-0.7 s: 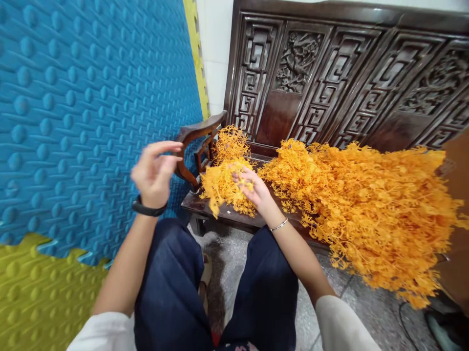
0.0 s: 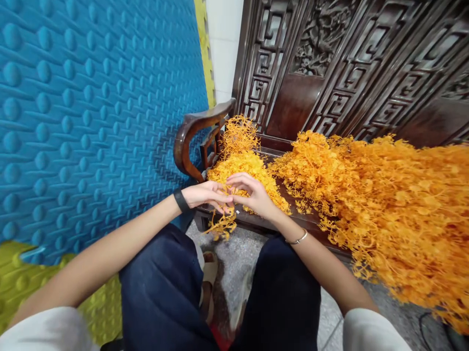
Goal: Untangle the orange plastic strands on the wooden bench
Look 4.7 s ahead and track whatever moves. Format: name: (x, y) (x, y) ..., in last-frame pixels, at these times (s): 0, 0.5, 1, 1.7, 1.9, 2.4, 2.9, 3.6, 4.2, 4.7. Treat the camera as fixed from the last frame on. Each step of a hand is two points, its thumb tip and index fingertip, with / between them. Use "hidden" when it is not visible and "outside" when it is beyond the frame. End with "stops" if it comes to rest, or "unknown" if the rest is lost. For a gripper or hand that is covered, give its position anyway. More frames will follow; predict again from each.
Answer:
branched orange plastic strand: (223, 214) (216, 208) (217, 205) (213, 215) (218, 215) (215, 213) (210, 209) (212, 213) (211, 207) (211, 208)
left hand: (236, 201)/(236, 201) (234, 184)/(227, 191) (233, 171)/(232, 181) (241, 192)/(230, 199) (240, 190)/(232, 199) (238, 185)/(233, 191) (233, 179)/(229, 187) (229, 180)/(226, 188) (222, 182)/(227, 181) (231, 190)/(230, 179)
right hand: (229, 199)/(226, 188) (231, 187)/(234, 182) (244, 166)/(245, 167) (260, 171)/(258, 173) (260, 173)/(259, 175) (248, 174)/(246, 175) (233, 173)/(240, 174) (264, 147)/(264, 151) (249, 173)/(250, 171) (225, 188)/(224, 179)

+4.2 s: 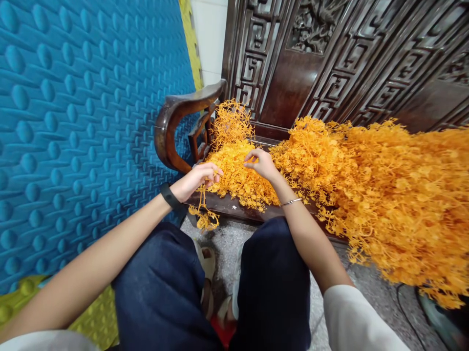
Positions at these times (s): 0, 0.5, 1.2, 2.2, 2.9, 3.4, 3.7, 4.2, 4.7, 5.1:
branched orange plastic strand: (204, 207) (205, 207) (200, 204) (212, 201) (214, 214) (217, 206) (218, 206) (208, 206) (209, 205) (216, 207)
left hand: (216, 177)/(222, 176) (227, 186)/(224, 173) (226, 170)/(223, 179) (236, 164)/(233, 171) (237, 181)/(238, 189) (230, 170)/(227, 171) (228, 168)/(224, 167) (230, 167)/(223, 165) (239, 165)/(231, 166) (232, 162)/(225, 166)
right hand: (244, 165)/(246, 163) (220, 185)/(217, 174) (230, 159)/(232, 162) unknown

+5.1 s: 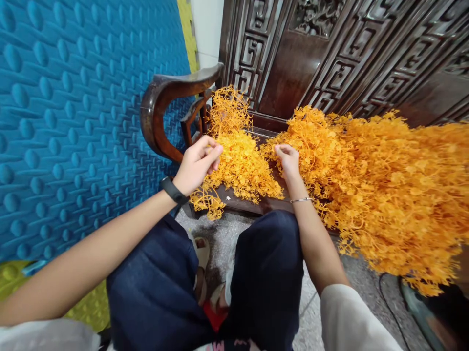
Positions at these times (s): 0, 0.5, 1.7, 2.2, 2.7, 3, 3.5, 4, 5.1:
branched orange plastic strand: (207, 197) (210, 198) (247, 220) (238, 139) (200, 133) (203, 171) (184, 189) (196, 202) (185, 211)
left hand: (225, 150)/(217, 154) (236, 155)/(229, 157) (212, 136)/(220, 147) (234, 172)/(239, 134) (159, 109)/(204, 113) (219, 175)/(218, 158) (208, 177)/(212, 174) (223, 182)/(224, 174) (233, 180)/(220, 189)
right hand: (277, 146)/(279, 148) (253, 165)/(260, 164) (240, 146)/(226, 153) (248, 142)/(233, 145) (238, 143)/(223, 147) (223, 163)/(220, 163) (236, 154)/(224, 150) (217, 175)/(213, 165) (271, 138)/(276, 138)

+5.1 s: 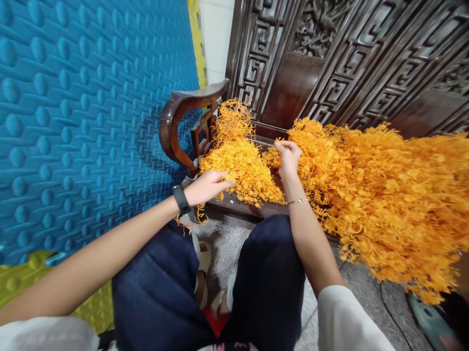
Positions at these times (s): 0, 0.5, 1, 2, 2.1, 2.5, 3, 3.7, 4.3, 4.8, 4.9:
branched orange plastic strand: (193, 210) (200, 199) (200, 196) (201, 196) (202, 197) (203, 200) (204, 200) (205, 191) (204, 193) (198, 189) (203, 191)
left hand: (237, 182)/(225, 190) (231, 173)/(228, 179) (228, 168)/(225, 173) (223, 165)/(224, 170) (223, 167)/(224, 171) (229, 169)/(232, 165) (232, 177)/(227, 160) (212, 155)/(212, 142) (232, 173)/(224, 176) (220, 166)/(212, 170) (221, 165)/(214, 169)
right hand: (273, 145)/(278, 145) (254, 160)/(255, 158) (226, 170)/(229, 166) (257, 159)/(257, 157) (258, 160)/(258, 156) (242, 154)/(240, 154) (229, 161)/(230, 156) (218, 188)/(211, 180) (224, 162)/(231, 163) (272, 149)/(274, 151) (264, 153)/(265, 152)

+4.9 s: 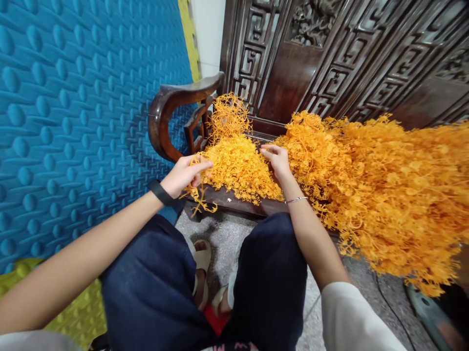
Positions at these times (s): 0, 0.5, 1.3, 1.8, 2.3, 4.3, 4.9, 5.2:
branched orange plastic strand: (198, 191) (206, 193) (203, 195) (200, 196) (207, 195) (229, 204) (214, 201) (217, 198)
left hand: (216, 164)/(210, 167) (222, 161)/(214, 160) (224, 164)/(219, 167) (215, 161)/(210, 166) (223, 160)/(223, 165) (231, 157)/(229, 159) (224, 159)/(231, 170) (216, 158)/(227, 166)
right hand: (262, 150)/(263, 148) (250, 156)/(251, 153) (221, 160)/(226, 159) (271, 143)/(270, 143) (255, 146)/(254, 144) (266, 137)/(267, 139) (252, 143)/(255, 140) (252, 144)/(253, 140)

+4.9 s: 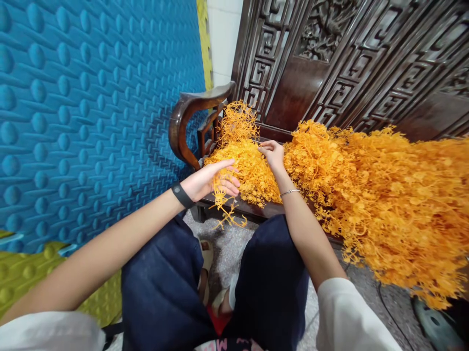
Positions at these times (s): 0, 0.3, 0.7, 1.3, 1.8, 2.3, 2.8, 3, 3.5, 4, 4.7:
branched orange plastic strand: (223, 199) (226, 197) (223, 193) (221, 191) (215, 201) (218, 203) (216, 203) (212, 201) (216, 200) (218, 196) (211, 195)
left hand: (234, 161)/(241, 172) (226, 160)/(237, 168) (223, 157)/(235, 163) (228, 151)/(238, 165) (232, 156)/(226, 172) (230, 154)/(225, 169) (229, 156)/(222, 174) (226, 155)/(222, 172) (231, 161)/(238, 158) (226, 160)/(230, 171) (228, 156)/(227, 172)
right hand: (258, 148)/(261, 145) (259, 149)/(260, 145) (241, 152)/(239, 153) (227, 161)/(230, 158) (239, 150)/(243, 148) (226, 163)/(233, 158) (266, 136)/(261, 143) (275, 140)/(276, 143) (251, 147)/(253, 141) (230, 157)/(226, 155) (268, 147)/(271, 144)

